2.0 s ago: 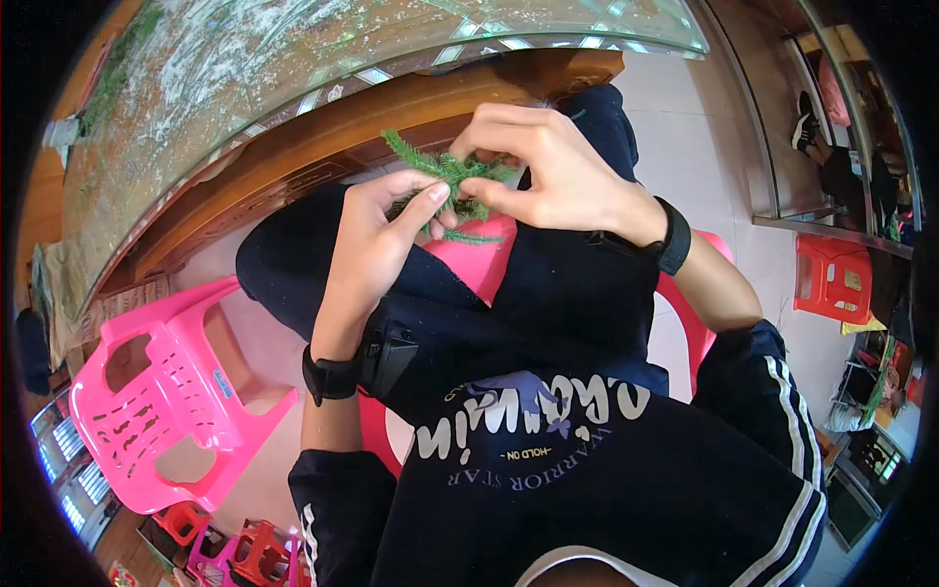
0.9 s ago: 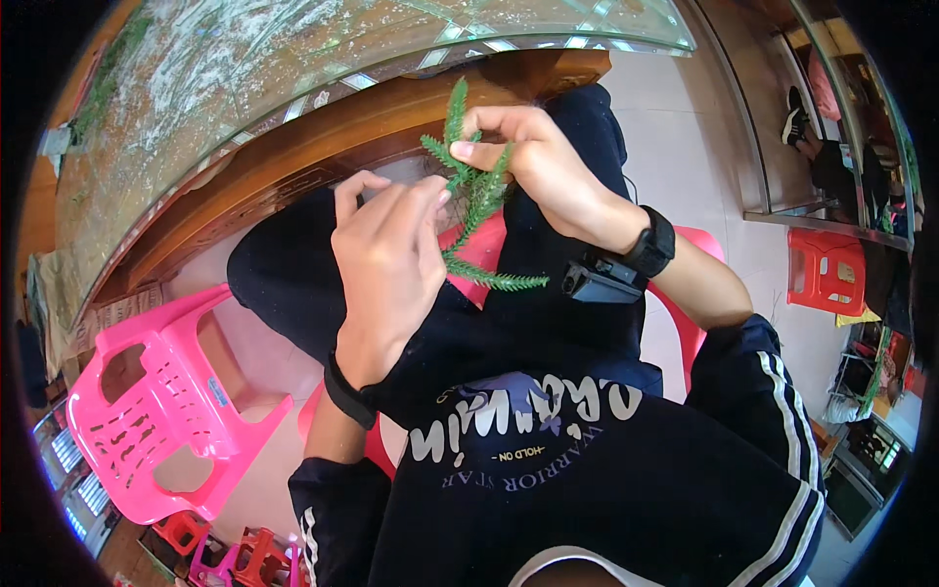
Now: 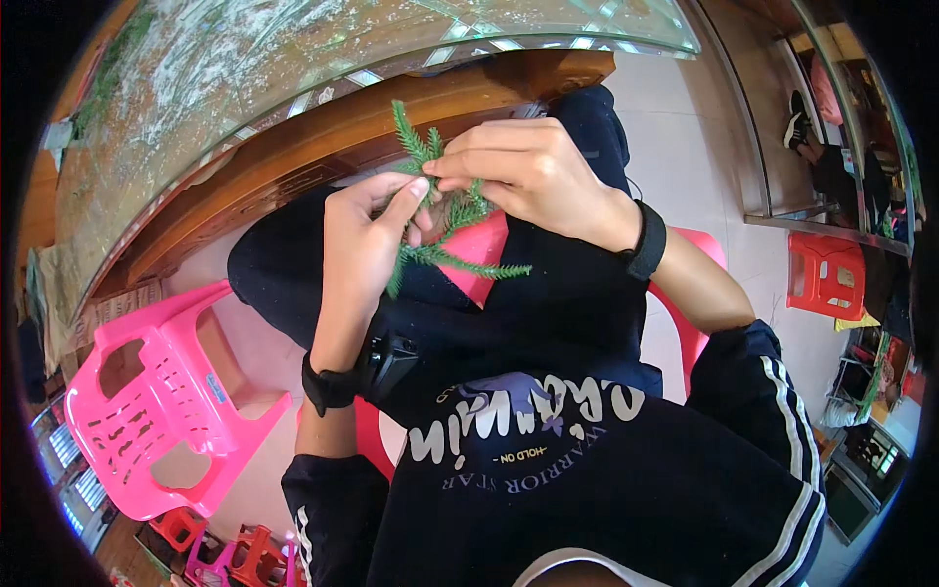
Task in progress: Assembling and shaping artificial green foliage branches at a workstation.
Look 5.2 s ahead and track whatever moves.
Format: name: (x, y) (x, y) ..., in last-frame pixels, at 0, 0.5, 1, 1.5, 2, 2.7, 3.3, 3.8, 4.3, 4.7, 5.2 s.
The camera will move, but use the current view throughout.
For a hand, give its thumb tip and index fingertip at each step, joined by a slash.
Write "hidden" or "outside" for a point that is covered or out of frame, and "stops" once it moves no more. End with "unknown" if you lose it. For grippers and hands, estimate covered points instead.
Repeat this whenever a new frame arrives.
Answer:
green artificial pine branch with wire stem: (445, 213) (452, 215) (468, 226) (427, 200) (431, 207) (466, 236) (468, 244) (452, 218) (453, 218) (464, 226) (453, 213)
left hand: (423, 183)/(433, 198) (434, 188)/(444, 198) (432, 199)/(440, 195) (401, 178)/(401, 175) (408, 183)/(408, 183) (431, 205)/(441, 197) (421, 203)/(430, 197) (427, 194)/(428, 186) (417, 184)/(424, 181) (413, 190)/(422, 190) (412, 179)/(416, 179)
right hand: (464, 179)/(443, 171) (465, 181)/(455, 169) (504, 190)/(476, 179) (460, 188)/(438, 159) (452, 191)/(436, 163) (475, 204)/(472, 197) (446, 211)/(439, 225) (461, 191)/(455, 182) (441, 191)/(435, 193) (450, 178)/(429, 196) (452, 176)/(435, 189)

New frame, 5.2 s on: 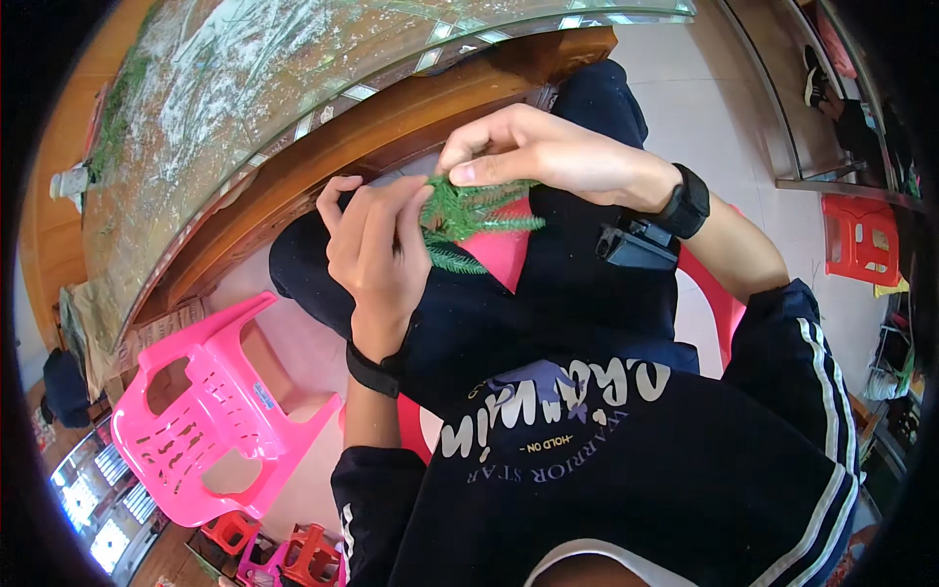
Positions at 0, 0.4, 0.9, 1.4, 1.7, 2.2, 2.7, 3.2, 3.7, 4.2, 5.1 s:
green artificial pine branch with wire stem: (462, 214) (467, 209) (473, 236) (472, 242) (474, 250) (454, 242) (462, 234) (442, 182) (447, 185) (431, 176) (448, 185)
left hand: (419, 186)/(421, 187) (423, 202)/(431, 175) (431, 208)/(438, 189) (432, 212)/(444, 193) (427, 216)/(437, 196) (409, 204)/(409, 187) (434, 202)/(430, 193) (405, 192)/(403, 162) (411, 185)/(409, 175) (430, 196)/(414, 184) (458, 206)/(438, 192)
right hand: (455, 179)/(442, 193) (453, 168)/(444, 165) (463, 191)/(463, 198) (463, 195)/(468, 203) (463, 214)/(476, 212) (456, 206)/(465, 197) (489, 185)/(471, 178) (481, 135)/(462, 133) (478, 149)/(471, 141) (488, 169)/(480, 162) (492, 197)/(474, 185)

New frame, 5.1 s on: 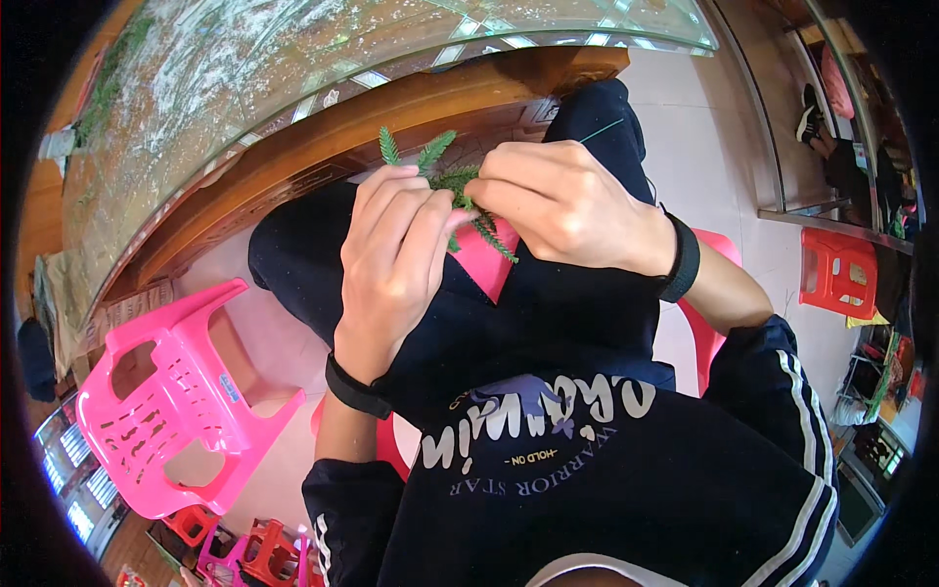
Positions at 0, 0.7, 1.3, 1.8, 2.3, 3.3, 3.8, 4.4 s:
green artificial pine branch with wire stem: (455, 188) (453, 193) (459, 200) (462, 194) (431, 158) (391, 153) (364, 157) (350, 170)
yellow and black needle-nose pliers: hidden hidden hidden outside outside outside (475, 94) (476, 132)
left hand: (461, 211)/(445, 195) (425, 195)/(416, 176) (445, 201)/(437, 191) (439, 197)/(429, 188) (412, 173)/(398, 169) (360, 166)/(354, 158) (330, 167)/(331, 161) (308, 176)/(315, 170)
right hand: (499, 205)/(484, 191) (495, 167)/(489, 154) (504, 197)/(488, 182) (509, 183)/(480, 162) outside outside (559, 183)/(541, 188) (554, 200)/(518, 164)

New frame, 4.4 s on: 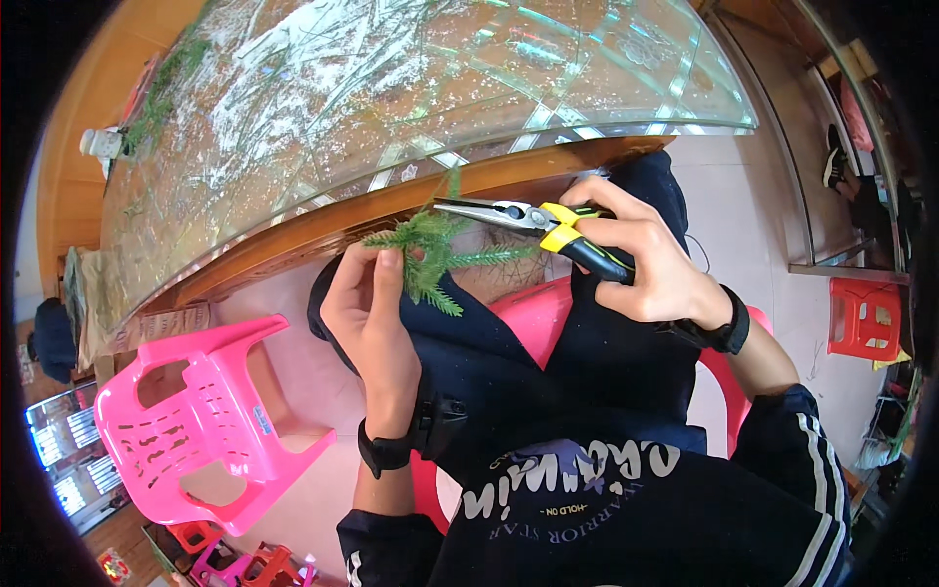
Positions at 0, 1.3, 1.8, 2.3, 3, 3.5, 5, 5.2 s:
green artificial pine branch with wire stem: (428, 247) (484, 253) (469, 248) (478, 239) (499, 244) (481, 237) (476, 238) (473, 235)
yellow and black needle-nose pliers: (555, 227) (564, 276) (550, 271) (558, 266) (592, 283) (571, 266) (570, 261) (567, 253)
left hand: (388, 248)/(394, 242) (460, 286)/(460, 275) (463, 283)/(457, 278) (477, 280)/(470, 280) (494, 305)/(489, 301) (475, 290)/(478, 285) (494, 287)/(486, 285) (493, 286)/(485, 281)
right hand: (612, 284)/(582, 250) (581, 293)/(605, 269) (572, 298)/(589, 272) (577, 282)/(595, 255) (594, 256)/(593, 208) (596, 262)/(583, 218) (601, 265)/(584, 223) (599, 250)/(579, 208)

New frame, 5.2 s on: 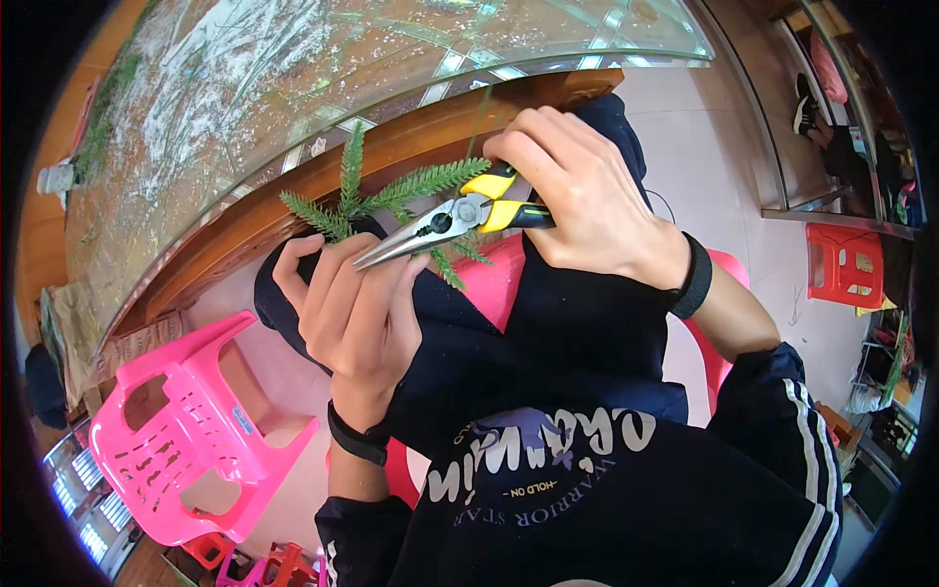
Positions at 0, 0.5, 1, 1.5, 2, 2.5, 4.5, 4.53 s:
green artificial pine branch with wire stem: (384, 203) (370, 208) (378, 207) (410, 221) (406, 207) (401, 205) (377, 239) (378, 237)
yellow and black needle-nose pliers: (484, 208) (485, 210) (490, 213) (484, 181) (508, 168) (521, 121) outside outside
left hand: (414, 255)/(402, 251) (425, 258)/(411, 251) (433, 257)/(417, 258) (419, 247)/(404, 253) (419, 246)/(406, 248) (384, 228)/(371, 230) (340, 230)/(356, 219) (345, 225)/(362, 214)
right hand: (535, 202)/(502, 157) (528, 213)/(503, 165) (532, 221)/(512, 184) (531, 197)/(500, 150) (525, 243)/(499, 223) (534, 197)/(511, 166) (400, 216)/(370, 198) (402, 211)/(377, 194)

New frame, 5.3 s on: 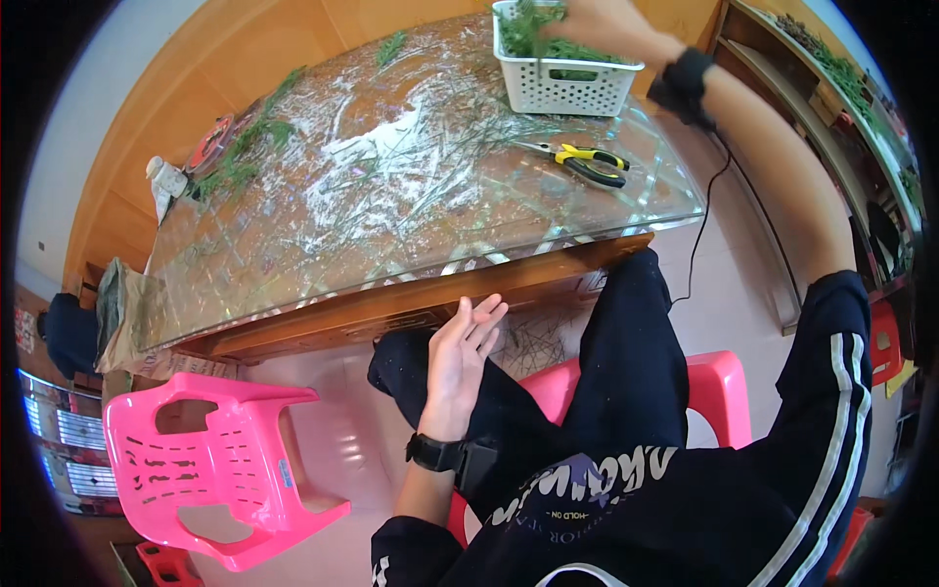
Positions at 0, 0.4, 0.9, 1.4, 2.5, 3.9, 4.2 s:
bunch of loose green foliage sprigs: (239, 164) (239, 164) (239, 164) (246, 157) (265, 131) (294, 103) (294, 103)
small green foliage sprig: (390, 48) (390, 48) (390, 48) (390, 48) (390, 48) (386, 45) (272, 45)
left hand: (457, 300)/(480, 319) (463, 297)/(476, 333) (468, 312)/(474, 302) (459, 316)/(473, 303) (490, 319)/(503, 301) (482, 313)/(488, 301) (479, 316)/(487, 303)
right hand: (535, 18)/outside outside (294, 140)/(290, 133) (281, 154)/(284, 152) (319, 125)/(321, 126) (405, 32)/(413, 34) (318, 51)/(317, 40)

